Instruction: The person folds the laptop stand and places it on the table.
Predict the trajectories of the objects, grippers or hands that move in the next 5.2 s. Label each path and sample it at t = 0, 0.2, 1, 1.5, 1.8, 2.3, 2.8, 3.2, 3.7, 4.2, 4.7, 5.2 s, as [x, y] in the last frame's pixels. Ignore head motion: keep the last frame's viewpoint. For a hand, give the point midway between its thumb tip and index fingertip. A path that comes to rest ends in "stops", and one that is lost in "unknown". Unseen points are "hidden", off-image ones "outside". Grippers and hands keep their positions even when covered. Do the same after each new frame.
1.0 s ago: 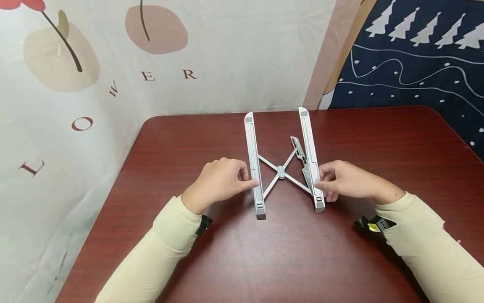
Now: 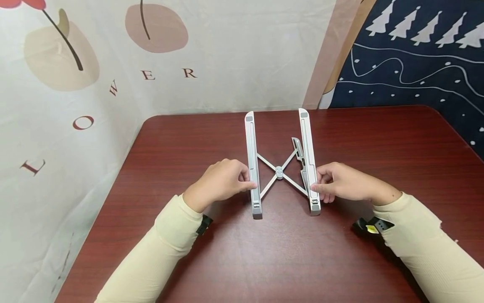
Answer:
left hand: [245, 189] [245, 189] [243, 197] [244, 198] [245, 197] [245, 197] [245, 198] [245, 198] [246, 198] [248, 198] stops
right hand: [308, 192] [308, 192] [307, 193] [305, 193] [305, 193] [303, 194] [302, 195] [302, 195] [301, 195] [300, 196] [298, 197] [297, 198]

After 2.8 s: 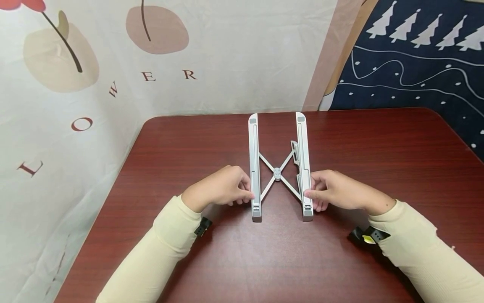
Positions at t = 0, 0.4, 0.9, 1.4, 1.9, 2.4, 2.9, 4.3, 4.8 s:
left hand: [244, 200] [244, 200] [245, 200] [247, 200] [248, 202] [250, 202] [250, 203] [254, 205] [256, 207]
right hand: [302, 197] [301, 198] [300, 198] [299, 198] [297, 200] [296, 200] [294, 201] [291, 203] [290, 205]

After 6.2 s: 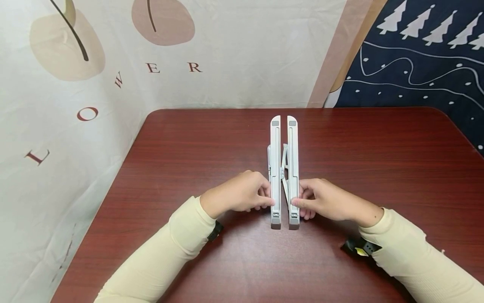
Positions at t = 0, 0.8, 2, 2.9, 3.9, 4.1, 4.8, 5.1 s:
right hand: [288, 205] [285, 206] [284, 207] [283, 207] [282, 207] [283, 207] [299, 178] [299, 148]

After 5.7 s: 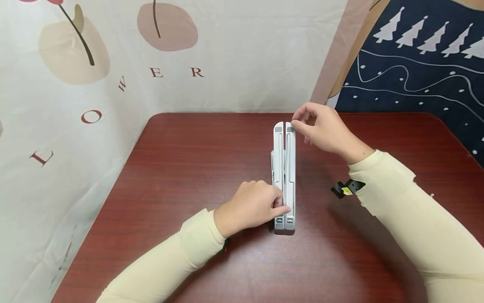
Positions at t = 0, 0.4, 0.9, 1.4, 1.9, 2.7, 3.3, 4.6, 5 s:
left hand: [274, 212] [275, 212] [275, 211] [274, 210] [273, 209] [267, 208] [261, 206] [262, 200] [259, 197]

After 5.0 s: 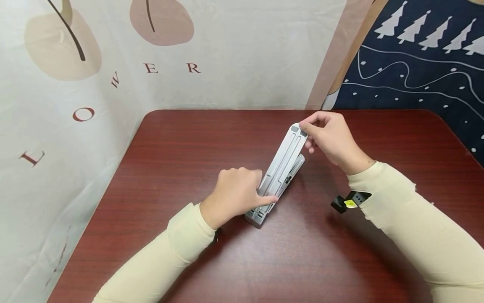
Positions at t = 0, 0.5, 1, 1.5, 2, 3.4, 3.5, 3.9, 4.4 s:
silver folding laptop stand: [278, 175] [277, 169] [275, 168] stops
left hand: [257, 197] [254, 189] [254, 182] [250, 180] stops
right hand: [293, 125] [296, 123] [300, 122] [300, 123] [301, 123] [297, 150] [297, 151] [296, 156] [298, 160]

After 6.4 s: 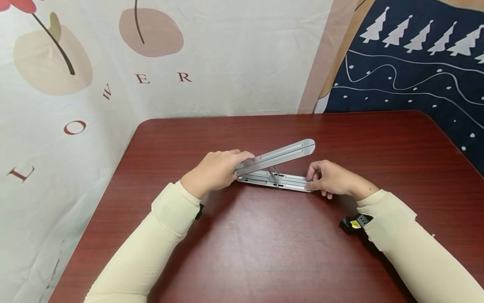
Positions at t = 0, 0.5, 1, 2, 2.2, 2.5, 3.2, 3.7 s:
silver folding laptop stand: [273, 167] [273, 167] [272, 167] [272, 170] [272, 170] [272, 173] [273, 177] [272, 178]
left hand: [237, 166] [236, 159] [237, 157] [241, 155] [242, 155] [244, 153] [253, 155] [256, 157]
right hand: [303, 186] [303, 189] [299, 194] [292, 204] [290, 206] [286, 210] [280, 220] [275, 224]

